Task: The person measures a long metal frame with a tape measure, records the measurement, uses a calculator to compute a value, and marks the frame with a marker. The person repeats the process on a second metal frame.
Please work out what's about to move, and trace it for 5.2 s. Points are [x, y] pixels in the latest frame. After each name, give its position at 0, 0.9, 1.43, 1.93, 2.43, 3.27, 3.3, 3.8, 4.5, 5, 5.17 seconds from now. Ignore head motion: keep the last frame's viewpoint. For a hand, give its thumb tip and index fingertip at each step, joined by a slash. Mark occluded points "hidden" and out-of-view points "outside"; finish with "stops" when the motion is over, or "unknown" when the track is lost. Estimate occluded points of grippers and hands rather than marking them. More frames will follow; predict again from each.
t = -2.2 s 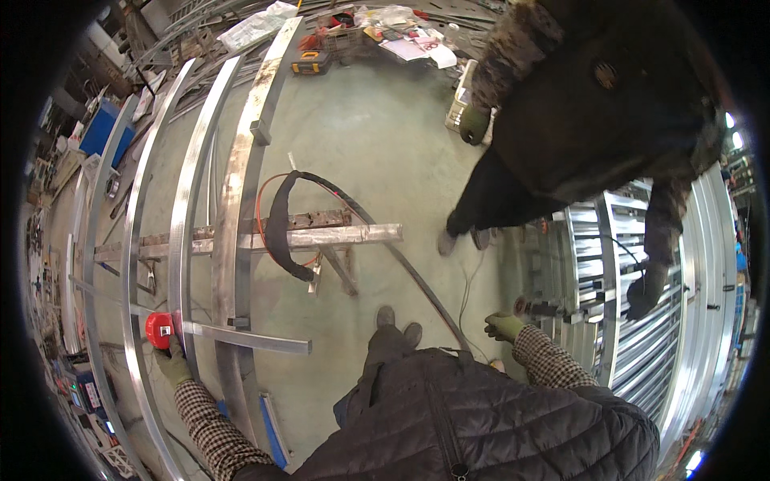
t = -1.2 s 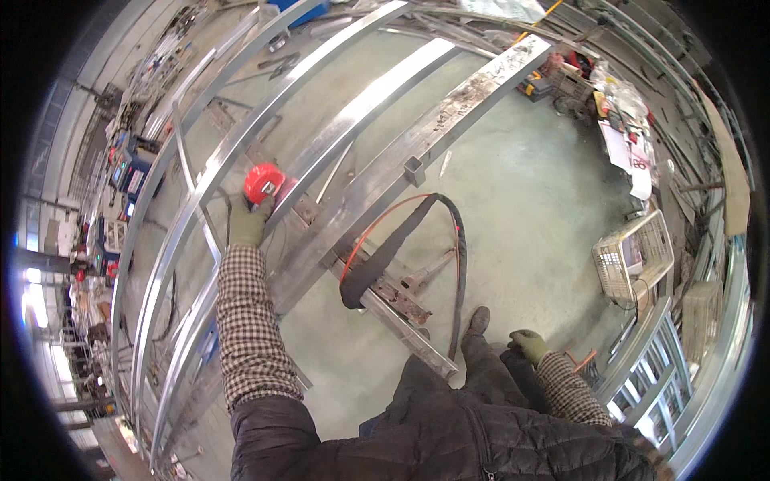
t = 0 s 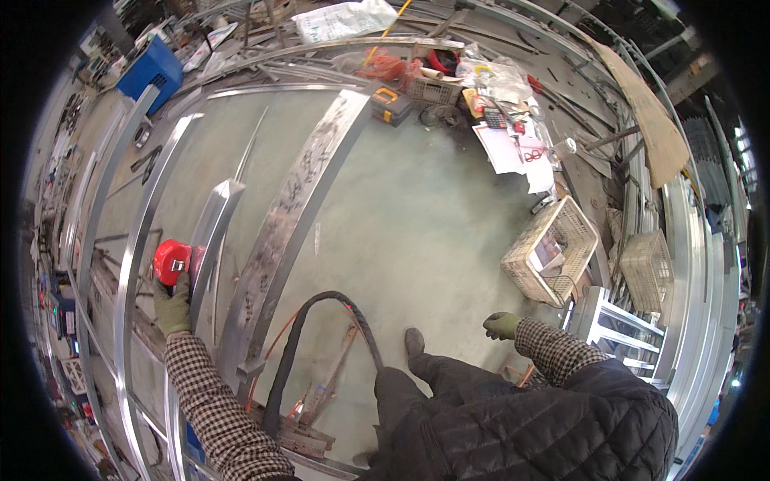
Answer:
large red tape measure: [172, 261] [213, 182] [212, 177] [217, 175] [217, 167] [233, 160] [232, 166] [228, 177] stops
left hand: [182, 274]/[171, 267] [233, 200]/[211, 196] [242, 205]/[214, 195] [246, 210]/[213, 207] [248, 227]/[208, 221] [247, 225]/[209, 212] [247, 225]/[209, 212] [243, 227]/[207, 217] [534, 29]/outside [562, 61]/[560, 50] [508, 88]/[504, 86]
right hand: [482, 326]/[483, 328] [289, 155]/[281, 148] [238, 185]/[218, 172] [254, 176]/[231, 167] [258, 171]/[233, 163] [276, 157]/[250, 153] [274, 162]/[249, 158] [270, 159]/[252, 153] [411, 180]/[418, 188] [468, 157]/[473, 166] [496, 154]/[500, 162]

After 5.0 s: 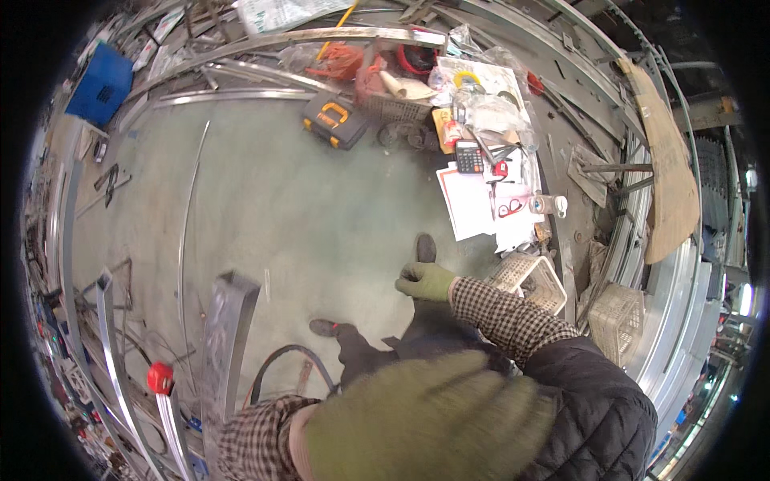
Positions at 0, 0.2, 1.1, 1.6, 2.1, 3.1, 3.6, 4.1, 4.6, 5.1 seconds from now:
black desktop calculator: [469, 156] [469, 156] [464, 162] [469, 160] [494, 131] [377, 429] [372, 462] [393, 454] outside outside
left hand: [493, 429]/[516, 400] [450, 267]/[450, 249] [446, 152]/[439, 159] [448, 159]/[441, 162] [449, 132]/[452, 137] [268, 388]/[323, 299] [277, 430]/[303, 338] [279, 418]/[315, 332] [273, 431]/[287, 347] [271, 431]/[276, 350]
right hand: [399, 284]/[407, 285] [451, 240]/[457, 242] [460, 294]/[456, 297] [470, 248]/[467, 252] [506, 149]/[486, 144] [433, 360]/[396, 303] [443, 451]/[384, 423] [470, 425]/[439, 415] [477, 356]/[479, 330] [474, 341]/[466, 297]

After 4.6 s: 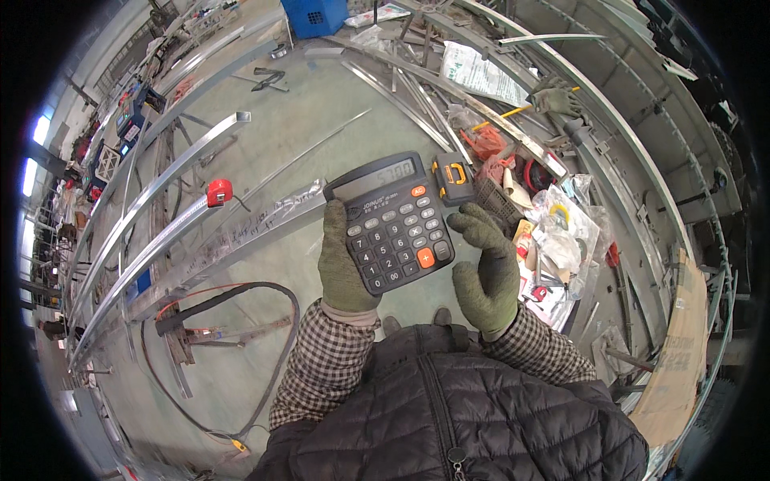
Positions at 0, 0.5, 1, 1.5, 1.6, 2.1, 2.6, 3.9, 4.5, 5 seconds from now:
black desktop calculator: [390, 224] [394, 222] [401, 225] [402, 228] [403, 229] [398, 222] [389, 226] [397, 229] [401, 229] [403, 233]
left hand: [330, 204]/[375, 187] [331, 200]/[372, 182] [334, 205]/[380, 187] [337, 203]/[405, 185] [339, 200]/[410, 184] [345, 203]/[400, 191] [325, 207]/[374, 189] [323, 208]/[373, 186] [340, 205]/[385, 190] [334, 207]/[412, 189]
right hand: [448, 273]/[462, 233] [451, 269]/[465, 227] [454, 282]/[466, 236] [427, 286]/[438, 250] [425, 288]/[436, 253] [401, 333]/[406, 299] [444, 299]/[460, 279] [467, 274]/[472, 253] [464, 268]/[471, 248] [439, 264]/[451, 223]

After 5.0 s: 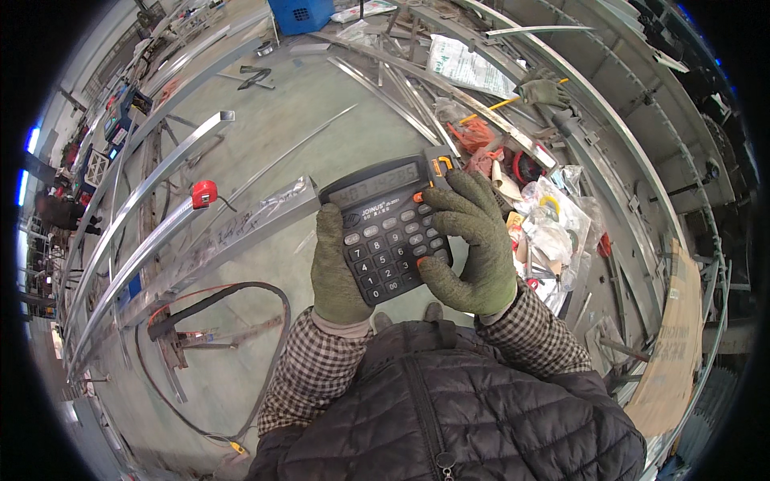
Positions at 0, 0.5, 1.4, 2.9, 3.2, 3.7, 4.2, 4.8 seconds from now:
black desktop calculator: [385, 230] [392, 229] [290, 310] [191, 275] [167, 261] [140, 265] [137, 256] [138, 262]
left hand: [313, 205]/[394, 183] [316, 199]/[401, 183] [242, 299]/[281, 278] [171, 272]/[195, 260] [147, 263]/[168, 248] [123, 269]/[140, 248] stops
right hand: [424, 261]/[435, 218] [427, 256]/[440, 202] [336, 274]/[328, 254] [202, 255]/[203, 246] [182, 252]/[179, 230] [157, 299]/[144, 277] [152, 306]/[141, 289] [163, 304]/[151, 290]

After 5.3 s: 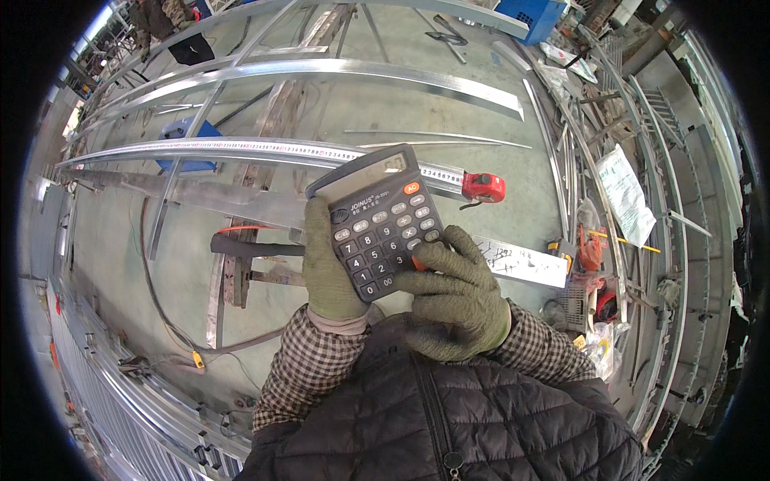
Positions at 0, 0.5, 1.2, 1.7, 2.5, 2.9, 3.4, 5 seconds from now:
black desktop calculator: [378, 221] [385, 226] [389, 225] [393, 209] [375, 215] [380, 218] [402, 223] [422, 232]
left hand: [309, 202]/[368, 187] [312, 201]/[372, 184] [326, 197]/[394, 185] [333, 198]/[386, 186] [307, 195]/[355, 175] [310, 198]/[360, 179] [332, 194]/[386, 179] [383, 193]/[424, 188]
right hand: [410, 331]/[416, 305] [439, 308]/[448, 265] [424, 295]/[430, 261] [398, 322]/[399, 291] [455, 292]/[469, 276] [459, 290]/[473, 272] [477, 244]/[457, 232] [472, 264]/[460, 252]

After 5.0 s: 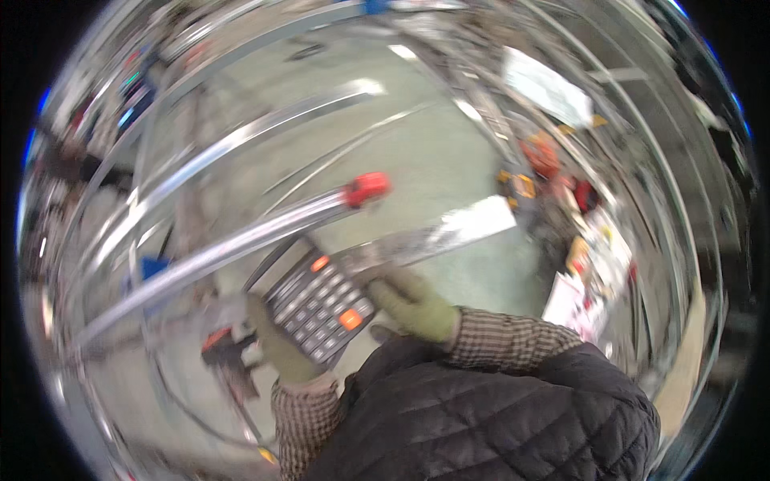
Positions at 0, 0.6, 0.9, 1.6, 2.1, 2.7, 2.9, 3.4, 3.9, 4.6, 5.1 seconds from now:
black desktop calculator: [312, 301] [456, 300] [524, 302] [593, 282] [565, 307] [582, 324] [581, 322] [578, 325] [583, 323] [582, 329] [573, 337]
thick black marker: hidden hidden hidden hidden [605, 287] [597, 301] [603, 303] [602, 312] [594, 307] stops
slim black pen: hidden hidden hidden hidden [599, 310] [599, 310] [599, 310] [599, 310] [599, 309] [588, 310] [578, 322]
left hand: [260, 296]/[294, 262] [433, 278]/[449, 262] [519, 280]/[520, 270] [595, 250]/[594, 261] [565, 284]/[562, 295] [581, 304]/[575, 318] [579, 301]/[575, 314] [576, 304]/[570, 316] [580, 302]/[576, 316] [577, 309]/[574, 321] [567, 318]/[565, 327]
right hand: [380, 291]/[368, 284] [494, 302]/[476, 299] [547, 302]/[530, 300] [598, 302]/[587, 299] [596, 309]/[594, 309] [594, 307]/[594, 305] [599, 311]/[600, 309] [600, 319]/[599, 319] [601, 305]/[599, 306] [595, 301]/[595, 308] [583, 314]/[580, 319]

